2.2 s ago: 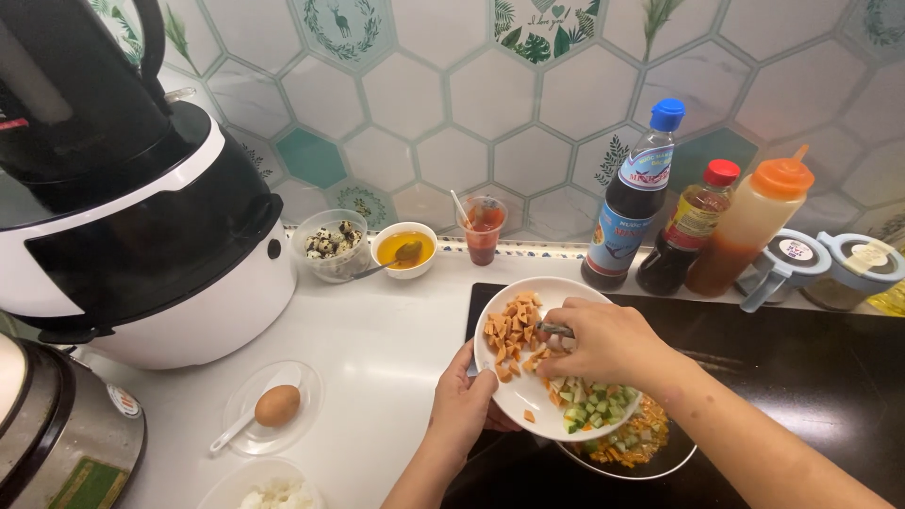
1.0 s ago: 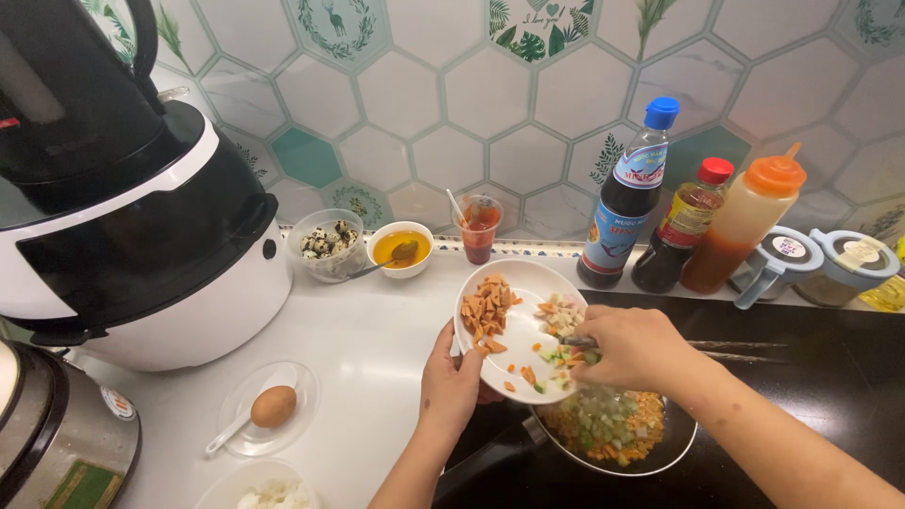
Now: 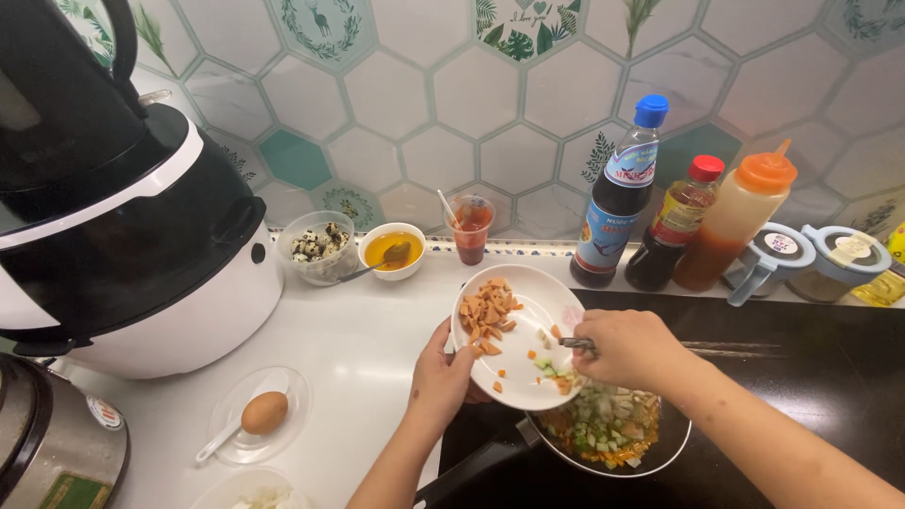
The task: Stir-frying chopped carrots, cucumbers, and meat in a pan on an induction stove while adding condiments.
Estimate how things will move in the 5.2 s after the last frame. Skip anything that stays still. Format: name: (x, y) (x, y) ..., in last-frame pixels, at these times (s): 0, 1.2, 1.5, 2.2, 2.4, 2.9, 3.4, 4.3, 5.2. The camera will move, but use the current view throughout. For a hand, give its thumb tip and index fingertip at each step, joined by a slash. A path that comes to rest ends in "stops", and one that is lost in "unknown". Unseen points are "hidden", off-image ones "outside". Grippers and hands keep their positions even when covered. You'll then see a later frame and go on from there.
white plate with floral print: (520, 336) (525, 349) (560, 371) (566, 374) (570, 378) (570, 384) (557, 374) (570, 385) (437, 351)
pair of dark chopsticks: (580, 344) (587, 332) (566, 297) (590, 302) (581, 313) (586, 324) (600, 348) (564, 326) (705, 323)
left hand: (472, 348)/(463, 315) (461, 355)/(466, 325) (481, 367)/(493, 334) (486, 370)/(502, 338) (490, 369)/(505, 340) (491, 372)/(508, 343) (481, 365)/(497, 335) (493, 370)/(508, 337) (386, 379)/(397, 356)
right hand: (576, 362)/(579, 346) (578, 352)/(583, 341) (553, 319)/(561, 305) (579, 325)/(572, 308) (570, 337)/(567, 307) (573, 339)/(581, 327) (594, 368)/(580, 348) (554, 347)/(554, 321) (652, 287)/(643, 293)

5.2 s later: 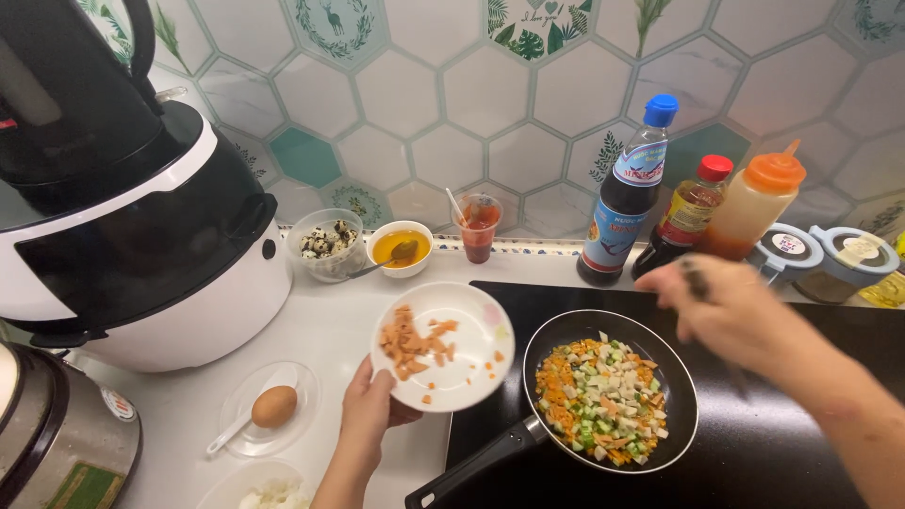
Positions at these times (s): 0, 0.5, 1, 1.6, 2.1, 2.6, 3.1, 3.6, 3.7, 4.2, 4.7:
white plate with floral print: (443, 346) (393, 364) stops
pair of dark chopsticks: (711, 318) (670, 358) (728, 362) (679, 386) (715, 411) (698, 371) (698, 385) (671, 399) (694, 375) (657, 432) (642, 375)
black frying pan: (609, 393) (609, 393) (609, 393) (622, 401) (630, 401) (605, 388) stops
left hand: (393, 373)/(403, 351) (364, 403)/(356, 382) (388, 416)/(345, 426) (502, 470)/(485, 453) (501, 468)/(483, 453) (492, 462)/(476, 444) stops
right hand: (659, 282)/(649, 289) (671, 364)/(661, 348) (735, 353)/(730, 354) (690, 395)/(684, 387) (718, 409)/(714, 403) (699, 376)/(705, 372) (694, 386)/(712, 392) (683, 398)/(675, 396) (708, 378)/(701, 372) (664, 421)/(662, 432) (642, 379)/(639, 376)

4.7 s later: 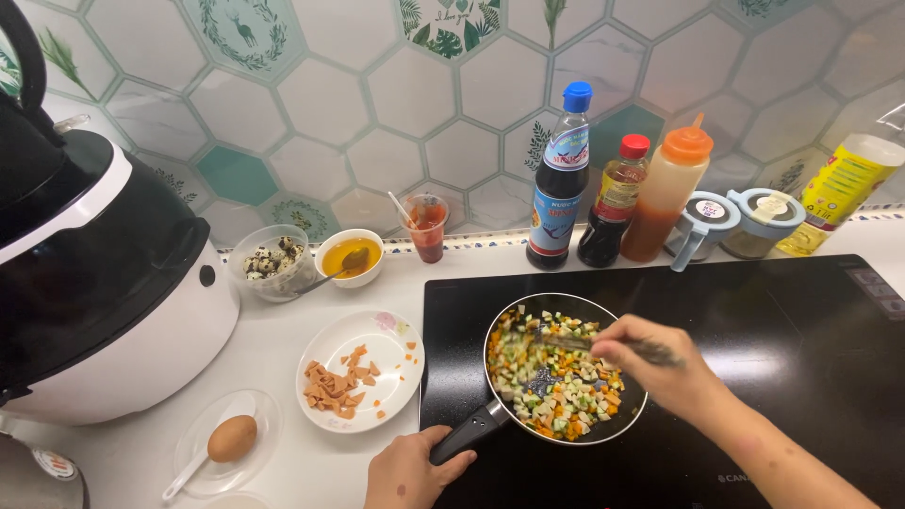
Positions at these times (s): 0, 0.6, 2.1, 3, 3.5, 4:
pair of dark chopsticks: (601, 346) (661, 331) (628, 356) (628, 358) (604, 372) (648, 429)
left hand: (470, 456)/(455, 441) (470, 456)/(455, 441) (467, 461)/(450, 442) (467, 462)/(443, 446) (534, 265)/(507, 230) (577, 204)/(529, 174)
right hand: (601, 350)/(599, 348) (661, 331)/(658, 330) (630, 352)/(622, 358) (626, 361)/(620, 364) (635, 429)/(628, 423) unknown

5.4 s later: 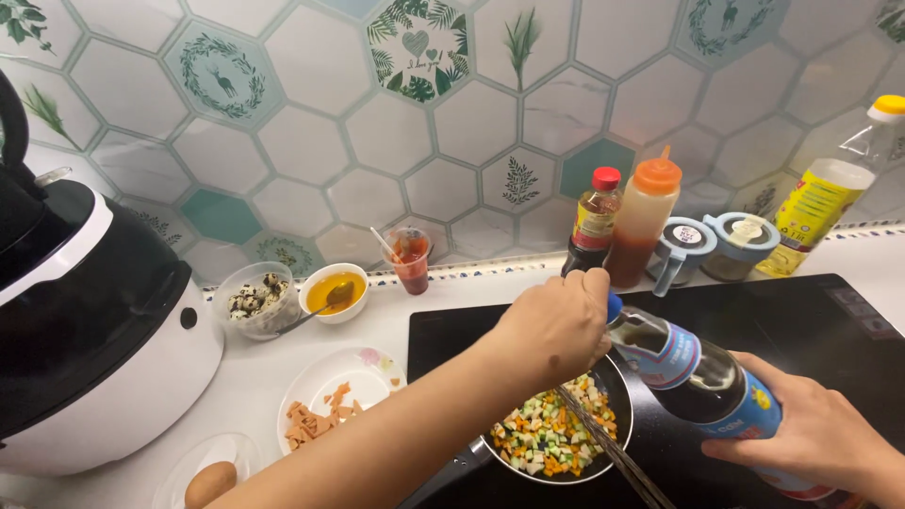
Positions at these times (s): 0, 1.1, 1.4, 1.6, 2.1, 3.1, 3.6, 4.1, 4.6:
blue-capped fish sauce bottle: (714, 389) (692, 410) (692, 419) (685, 414) (662, 395) (629, 359) (653, 375) (689, 408) (691, 405)
left hand: (601, 330)/(587, 297) (566, 381)/(578, 366) (553, 388)/(584, 388) (547, 387)/(575, 395) (530, 380)/(556, 386) (516, 357)/(540, 359) (539, 374)/(557, 369) (539, 372)/(551, 364) (560, 345)/(562, 318)
right hand: (705, 444)/(717, 365) (719, 460)/(697, 369) (736, 457)/(701, 376) (734, 449)/(697, 366) (720, 425)/(673, 352) (684, 393)/(662, 333) (712, 408)/(690, 347) (744, 459)/(705, 372) (719, 462)/(711, 383)

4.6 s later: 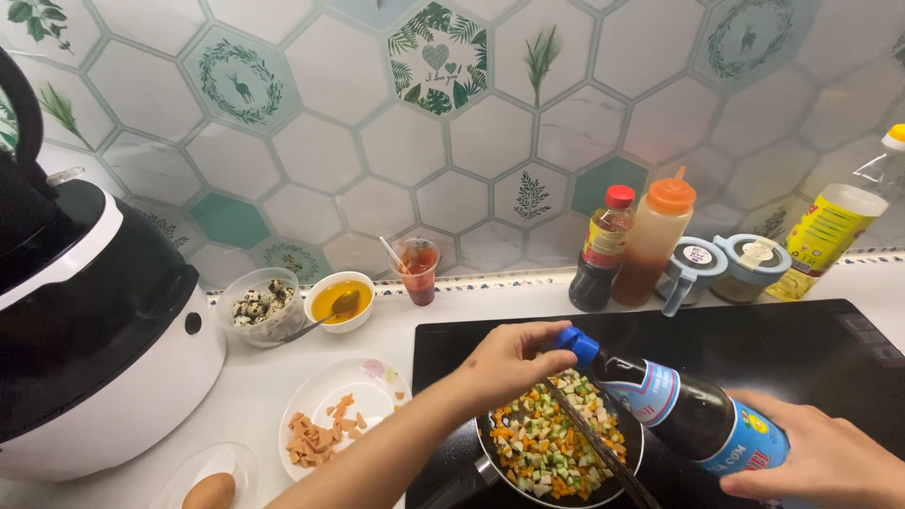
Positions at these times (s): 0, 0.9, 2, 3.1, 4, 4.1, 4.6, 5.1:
blue-capped fish sauce bottle: (700, 421) (554, 203) (471, 214) (473, 222) stops
red-capped soy sauce bottle: (604, 249) (604, 249) (580, 235) (693, 392) (662, 335) (673, 330) (663, 313) (680, 340)
black frying pan: (559, 428) (559, 428) (559, 428) (559, 428) (559, 428) (558, 405) stops
left hand: (568, 356)/(570, 328) (569, 199)/(539, 154) (497, 212)/(450, 192) (595, 370)/(629, 319) (448, 459)/(450, 434) (451, 484)/(441, 456) outside/(436, 478) (445, 503)/(432, 477)
right hand: (726, 481)/(717, 400) (544, 262)/(559, 205) (562, 247)/(611, 231) (699, 434)/(653, 369) (629, 379)/(605, 347) (644, 371)/(623, 346) (631, 365)/(609, 335) (648, 392)/(628, 360)

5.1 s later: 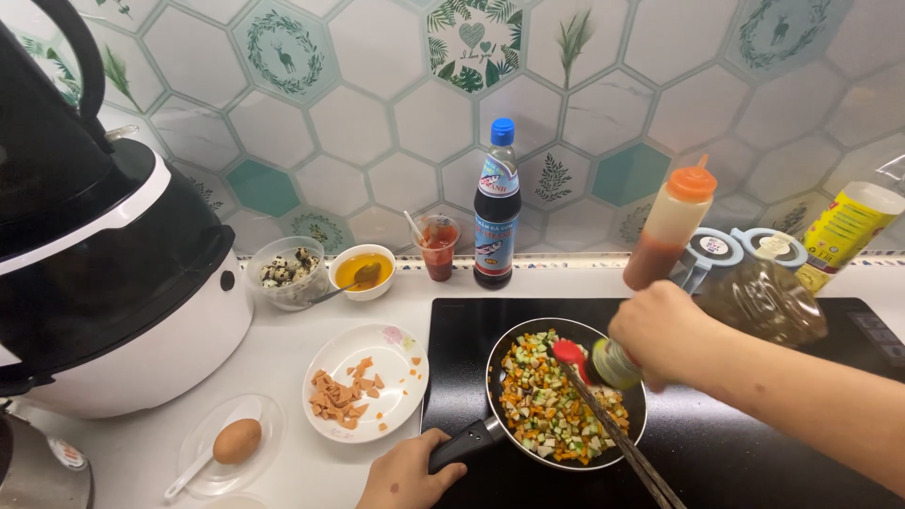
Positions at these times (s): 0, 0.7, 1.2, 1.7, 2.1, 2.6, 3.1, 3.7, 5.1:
pair of dark chopsticks: (619, 436) (619, 436) (619, 436) (619, 436) (607, 376) (597, 402) (640, 354) (654, 360) (664, 410)
red-capped soy sauce bottle: (700, 329) (684, 348) (600, 224) (591, 229) stops
left hand: (460, 471)/(448, 447) (458, 473)/(449, 450) (435, 443)/(439, 434) (443, 469)/(445, 454) (461, 474)/(453, 449) (462, 472)/(452, 445) (460, 470)/(450, 444) (460, 461)/(442, 438) (462, 460)/(447, 446)
right hand: (664, 378)/(646, 347) (659, 389)/(632, 331) (584, 227)/(616, 196) (672, 440)/(648, 430) (582, 370)/(578, 361) (584, 395)/(572, 387) (612, 356)/(619, 355) (643, 364)/(640, 356) (654, 395)/(661, 408)

